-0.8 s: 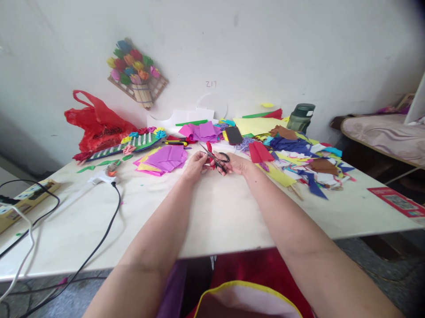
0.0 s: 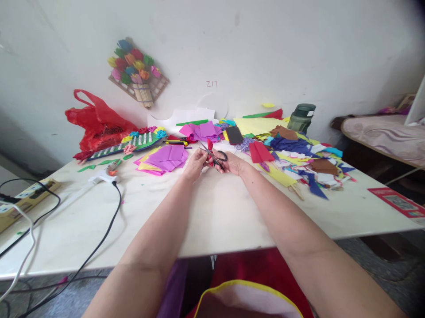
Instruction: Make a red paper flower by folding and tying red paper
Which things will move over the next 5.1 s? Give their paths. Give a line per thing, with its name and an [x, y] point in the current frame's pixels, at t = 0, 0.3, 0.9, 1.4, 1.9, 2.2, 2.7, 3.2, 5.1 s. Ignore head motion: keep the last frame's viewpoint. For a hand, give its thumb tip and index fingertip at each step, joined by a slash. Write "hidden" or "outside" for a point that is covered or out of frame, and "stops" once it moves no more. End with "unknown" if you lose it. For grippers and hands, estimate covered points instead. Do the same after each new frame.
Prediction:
black-handled scissors: [214, 156] [214, 157] [224, 145] [251, 150] [260, 153] [262, 155] stops
piece of light purple yarn: hidden hidden [217, 163] [227, 157] [226, 156] [224, 159] [213, 157] [214, 153] [230, 157]
left hand: [210, 153]/[206, 157] [211, 153]/[207, 157] [206, 152]/[206, 156] [213, 153]/[210, 156] [211, 153]/[209, 155] [211, 153]/[210, 154] [211, 153]/[212, 153] [206, 151]/[207, 151] [217, 156]/[219, 159]
right hand: [213, 149]/[212, 162] [213, 149]/[213, 162] [223, 143]/[221, 151] [244, 150]/[251, 151] [259, 157]/[265, 153] [231, 152]/[232, 155] [214, 160]/[215, 163] [217, 158]/[216, 158] unknown

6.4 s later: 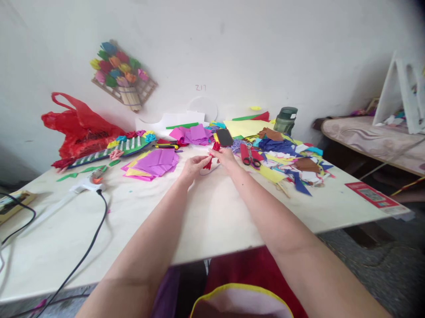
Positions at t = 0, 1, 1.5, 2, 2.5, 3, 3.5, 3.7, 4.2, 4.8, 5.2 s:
red folded paper flower: [212, 156] [199, 157] [204, 160] [205, 161] stops
left hand: [210, 159]/[210, 160] [202, 158]/[200, 161] [207, 162]/[207, 163] [209, 163]/[207, 165] [211, 164]/[208, 165] [210, 163]/[207, 163] [208, 162]/[209, 165] [208, 162]/[210, 165] [208, 163]/[208, 168] stops
right hand: [210, 149]/[211, 155] [225, 150]/[223, 150] [208, 154]/[207, 156] [206, 156]/[206, 158] [207, 158]/[207, 160] [208, 156]/[206, 153] [210, 155]/[209, 152] [209, 155]/[210, 154] [206, 157]/[210, 158] [208, 157]/[213, 160] [206, 162]/[209, 161]

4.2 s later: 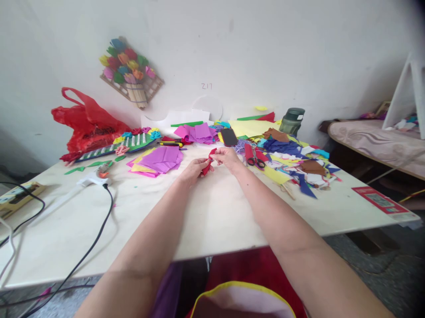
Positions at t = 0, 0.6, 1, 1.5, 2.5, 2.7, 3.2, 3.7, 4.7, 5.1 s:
left hand: [213, 161]/[212, 166] [214, 162]/[213, 168] [213, 162]/[213, 169] [213, 164]/[212, 170] [209, 161]/[211, 165] [209, 160]/[210, 161] [208, 164]/[210, 162] [208, 165]/[210, 165] [205, 155]/[205, 162] [203, 158]/[201, 162]
right hand: [211, 155]/[214, 157] [212, 156]/[217, 159] [210, 160]/[213, 159] [213, 162]/[212, 163] [211, 161]/[210, 160] [212, 159]/[211, 159] [211, 160]/[211, 161] [213, 162]/[211, 162] [207, 161]/[206, 163] [205, 162]/[205, 164]

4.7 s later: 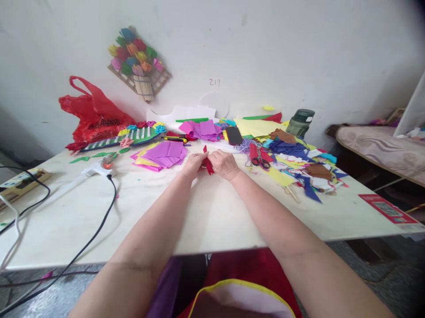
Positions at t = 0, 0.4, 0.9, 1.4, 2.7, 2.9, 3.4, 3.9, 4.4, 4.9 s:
left hand: [210, 152]/[209, 159] [207, 155]/[206, 159] [205, 154]/[204, 158] [206, 149]/[208, 150] [204, 155]/[209, 156] [204, 156]/[210, 156] [203, 154]/[211, 156] [201, 147]/[212, 158] [206, 152]/[212, 157] [210, 163]/[214, 156]

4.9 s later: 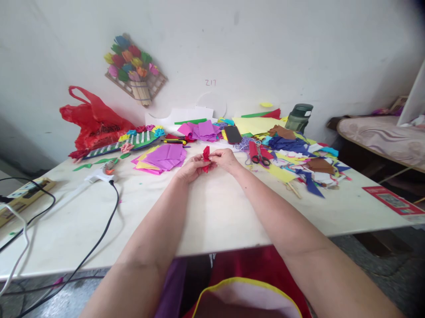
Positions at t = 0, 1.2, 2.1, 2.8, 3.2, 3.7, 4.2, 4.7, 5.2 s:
left hand: [210, 164]/[213, 156] [212, 163]/[212, 155] [213, 165]/[213, 162] [214, 167]/[215, 165] [214, 168]/[216, 166] [214, 165]/[215, 163] [214, 164]/[214, 161] [214, 168]/[215, 162] [214, 167]/[217, 164]
right hand: [210, 158]/[207, 157] [213, 160]/[208, 158] [213, 161]/[211, 161] stops

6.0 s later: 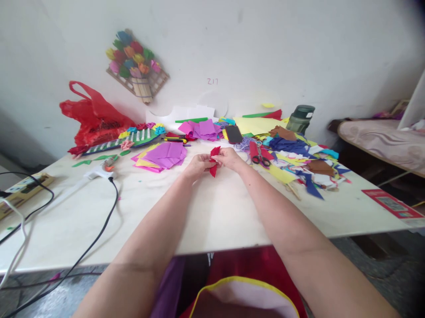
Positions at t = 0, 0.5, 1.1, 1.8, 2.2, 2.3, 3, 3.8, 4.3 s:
red folded paper flower: [214, 161] [212, 160] [211, 161] [208, 160] [207, 156] stops
left hand: [217, 165]/[218, 162] [216, 163]/[216, 158] [215, 161]/[214, 158] [211, 159]/[210, 155] [209, 157]/[209, 151] [210, 158]/[210, 150] [210, 156]/[210, 149] [209, 152]/[211, 150] [208, 151]/[209, 148]
right hand: [213, 158]/[216, 161] [212, 157]/[214, 151] [210, 157]/[211, 157] [213, 157]/[206, 152] [209, 153]/[210, 159] [206, 156]/[209, 162] [208, 161]/[207, 161] [207, 158]/[205, 160] [204, 159]/[204, 164]

